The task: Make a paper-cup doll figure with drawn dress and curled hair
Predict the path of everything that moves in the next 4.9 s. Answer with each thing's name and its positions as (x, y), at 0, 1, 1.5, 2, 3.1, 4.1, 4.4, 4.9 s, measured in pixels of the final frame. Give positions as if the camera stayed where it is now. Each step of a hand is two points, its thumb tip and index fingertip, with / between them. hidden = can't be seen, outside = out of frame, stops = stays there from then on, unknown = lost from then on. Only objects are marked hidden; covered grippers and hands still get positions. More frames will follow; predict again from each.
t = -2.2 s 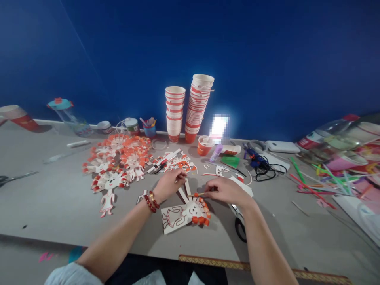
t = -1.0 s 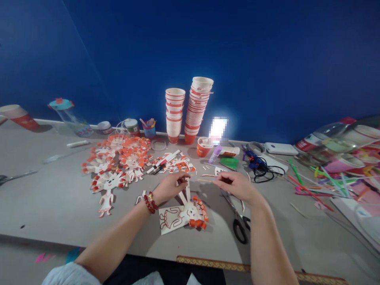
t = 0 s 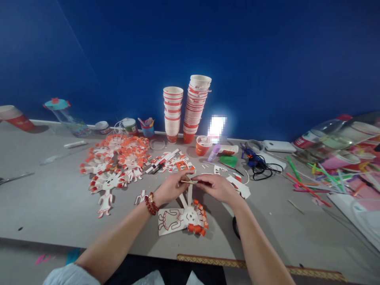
left hand: (188, 185)/(195, 174) (190, 185)/(191, 187) (191, 185)/(191, 187) (191, 185)/(189, 189) stops
right hand: (198, 185)/(192, 181) (197, 186)/(194, 187) (198, 185)/(194, 187) (199, 185)/(193, 187) (195, 186)/(194, 189) stops

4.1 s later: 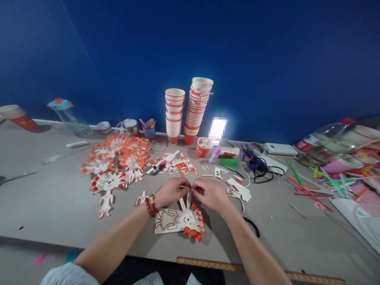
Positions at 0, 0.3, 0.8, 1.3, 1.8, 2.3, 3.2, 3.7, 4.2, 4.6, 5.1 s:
paper doll with orange curled hair and dress drawn on a white panel: (181, 220) (183, 222) (181, 221) (182, 219) (183, 216) (183, 213) (184, 211) (184, 210) stops

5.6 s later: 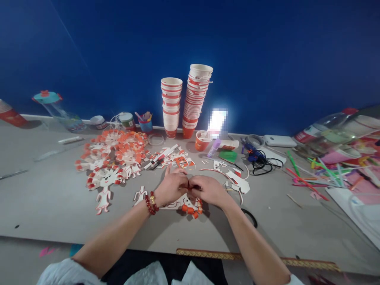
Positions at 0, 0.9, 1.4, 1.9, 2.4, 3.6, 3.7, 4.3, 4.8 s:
thin wooden curling stick: hidden (210, 181) (192, 178) (193, 177) (190, 177) stops
left hand: (185, 187)/(186, 192) (182, 176)/(184, 172) (188, 180)/(190, 178) (189, 177)/(189, 180) (188, 176)/(188, 180) (186, 179)/(186, 182) stops
right hand: (192, 190)/(192, 191) (213, 183)/(211, 183) (194, 179)/(192, 177) (193, 178)/(192, 180) (193, 178)/(192, 185) (191, 180)/(192, 183) (191, 179)/(192, 183) (191, 181)/(192, 186) (191, 181)/(193, 186)

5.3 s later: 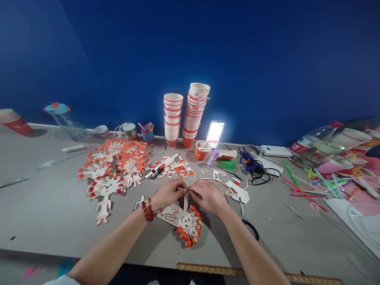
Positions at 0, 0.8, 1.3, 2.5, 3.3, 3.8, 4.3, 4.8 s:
paper doll with orange curled hair and dress drawn on a white panel: (181, 218) (182, 214) (181, 213) (183, 211) (185, 208) stops

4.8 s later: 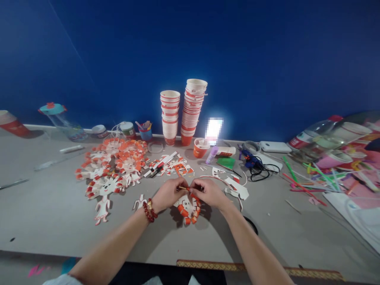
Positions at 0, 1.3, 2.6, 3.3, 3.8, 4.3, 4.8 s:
paper doll with orange curled hair and dress drawn on a white panel: (185, 206) (185, 206) (182, 183) (184, 181) (184, 182) (186, 188) (186, 193)
thin wooden curling stick: (189, 189) (191, 190) (231, 194) stops
left hand: (188, 190)/(187, 191) (186, 194)/(190, 192) (181, 174)/(178, 167) (182, 176)/(177, 165) (182, 177)/(179, 166) (187, 182)/(185, 169) (190, 187)/(188, 173)
right hand: (191, 190)/(193, 193) (195, 189)/(195, 192) (187, 177)/(191, 170) (194, 174)/(201, 164) (195, 172)/(201, 160) (206, 165)/(206, 154) (198, 172)/(196, 153)

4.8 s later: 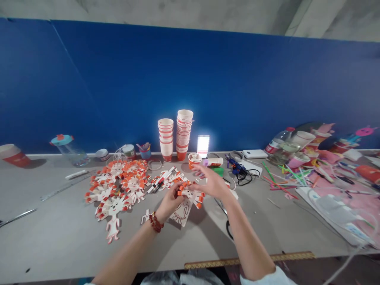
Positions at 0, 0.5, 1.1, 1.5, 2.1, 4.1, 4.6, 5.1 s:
paper doll with orange curled hair and dress drawn on a white panel: (186, 201) (185, 198) (185, 204) (184, 207) (182, 191) (183, 198) (185, 201) (185, 202)
left hand: (188, 195)/(186, 184) (185, 192)/(184, 182) (189, 197)/(189, 188) (189, 200)/(188, 196) (181, 186)/(178, 180) (179, 182)/(177, 188) (185, 183)/(180, 187) (188, 183)/(182, 186)
right hand: (193, 182)/(190, 167) (198, 183)/(196, 175) (188, 189)/(183, 178) (185, 192)/(177, 184) (187, 195)/(187, 187) unknown

